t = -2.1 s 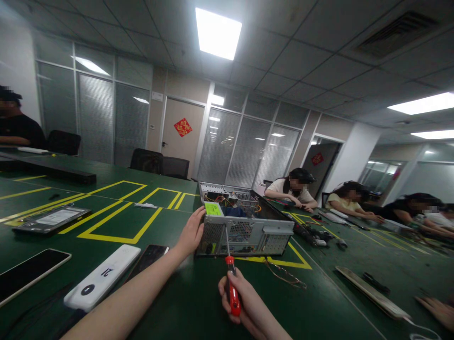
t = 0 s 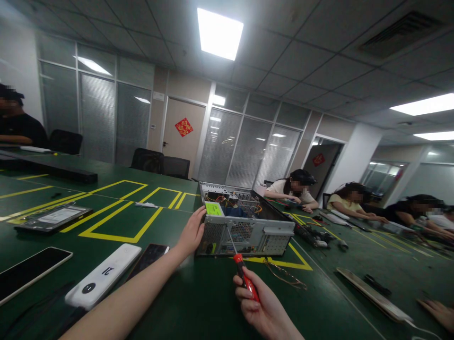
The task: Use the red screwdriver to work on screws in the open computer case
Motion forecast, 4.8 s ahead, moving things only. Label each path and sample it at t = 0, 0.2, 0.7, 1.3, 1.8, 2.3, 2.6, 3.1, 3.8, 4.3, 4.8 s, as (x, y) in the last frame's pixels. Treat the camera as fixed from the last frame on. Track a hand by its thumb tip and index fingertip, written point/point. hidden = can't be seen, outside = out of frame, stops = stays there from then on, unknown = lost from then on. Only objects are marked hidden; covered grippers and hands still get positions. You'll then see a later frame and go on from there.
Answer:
red and black screwdriver: (242, 269) (240, 271) (241, 270) (242, 270) (243, 269) (241, 271) (242, 270) (220, 295) (219, 294) (212, 298) (211, 298)
right hand: (244, 265)/(241, 276) (243, 263)/(232, 269) (244, 263)/(232, 267) (246, 263)/(235, 266) (247, 261)/(237, 266) (245, 262)/(234, 264) (243, 263)/(238, 268) (223, 279)/(212, 293) (219, 279)/(211, 292) (215, 283)/(203, 293) (213, 283)/(202, 294)

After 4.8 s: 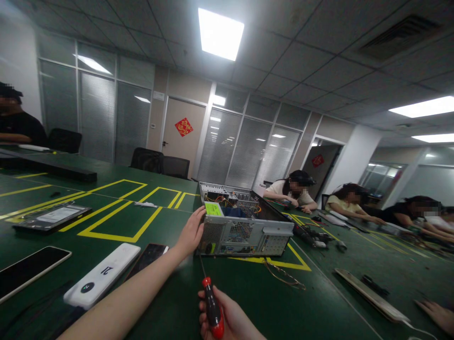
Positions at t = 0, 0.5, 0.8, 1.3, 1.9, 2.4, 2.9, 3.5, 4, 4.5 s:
red and black screwdriver: (210, 297) (209, 298) (209, 298) (206, 297) (212, 295) (213, 294) (213, 296) (223, 270) (222, 271) (216, 266)
right hand: (212, 283)/(201, 293) (211, 285)/(202, 298) (211, 285)/(203, 296) (209, 288)/(199, 295) (214, 285)/(208, 296) (212, 286)/(207, 299) (215, 283)/(208, 295) (226, 262)/(216, 267) (226, 263)/(216, 268) (229, 289)/(214, 262)

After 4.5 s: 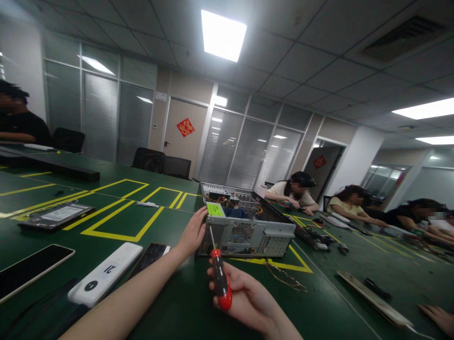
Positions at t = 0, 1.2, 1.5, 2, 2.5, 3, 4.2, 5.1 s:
red and black screwdriver: (218, 267) (222, 264) (218, 269) (224, 266) (211, 269) (219, 275) (236, 296) (233, 295)
right hand: (230, 290)/(215, 263) (229, 281)/(216, 271) (227, 281)/(214, 268) (228, 270)/(219, 276) (220, 282)/(210, 269) (222, 282)/(212, 279) (241, 303)/(233, 304) (234, 295)/(227, 299)

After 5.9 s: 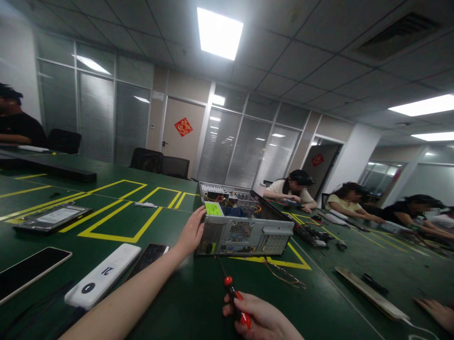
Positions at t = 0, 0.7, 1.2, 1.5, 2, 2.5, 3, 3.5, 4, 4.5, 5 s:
red and black screwdriver: (232, 292) (231, 290) (223, 296) (232, 291) (224, 296) (229, 296) (231, 292) (230, 293) (223, 268) (223, 268) (218, 264)
right hand: (235, 297)/(228, 299) (230, 305)/(228, 295) (231, 313)/(221, 298) (229, 303)/(228, 298) (235, 313)/(221, 293) (233, 301)/(224, 298) (231, 298)/(230, 299) (231, 306)/(227, 301) (224, 288)/(217, 276) (223, 283)/(218, 273) (223, 257)/(210, 263)

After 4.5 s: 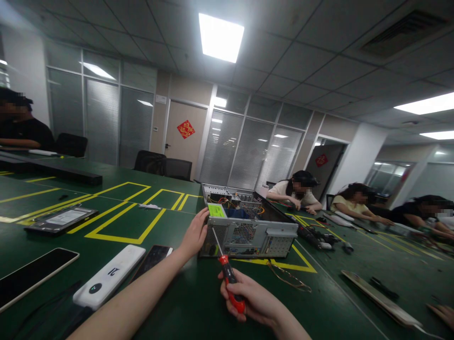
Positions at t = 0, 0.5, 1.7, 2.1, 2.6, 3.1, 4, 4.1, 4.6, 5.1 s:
right hand: (227, 286)/(222, 275) (226, 259)/(213, 266) (227, 264)/(216, 272) (224, 269)/(210, 272) (229, 264)/(218, 269) (230, 264)/(221, 268) (229, 260)/(220, 269) (230, 260)/(220, 268) (229, 261)/(221, 268) (229, 261)/(226, 270)

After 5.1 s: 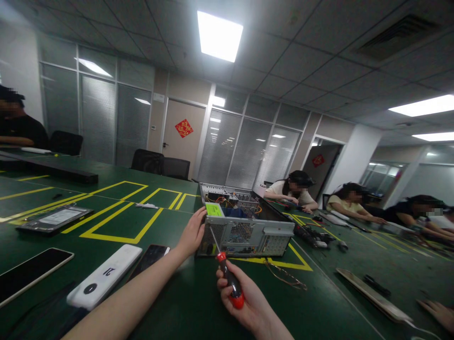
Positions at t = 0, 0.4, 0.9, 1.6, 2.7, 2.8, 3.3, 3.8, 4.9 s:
red and black screwdriver: (225, 267) (226, 267) (247, 293) (244, 290) (236, 292) (230, 292) (235, 292) stops
right hand: (226, 260)/(223, 268) (228, 258)/(219, 263) (245, 281)/(241, 294) (243, 278)/(239, 292) (235, 284)/(232, 288) (233, 285)/(226, 287) (234, 283)/(228, 287) (233, 283)/(231, 289) (237, 280)/(229, 287)

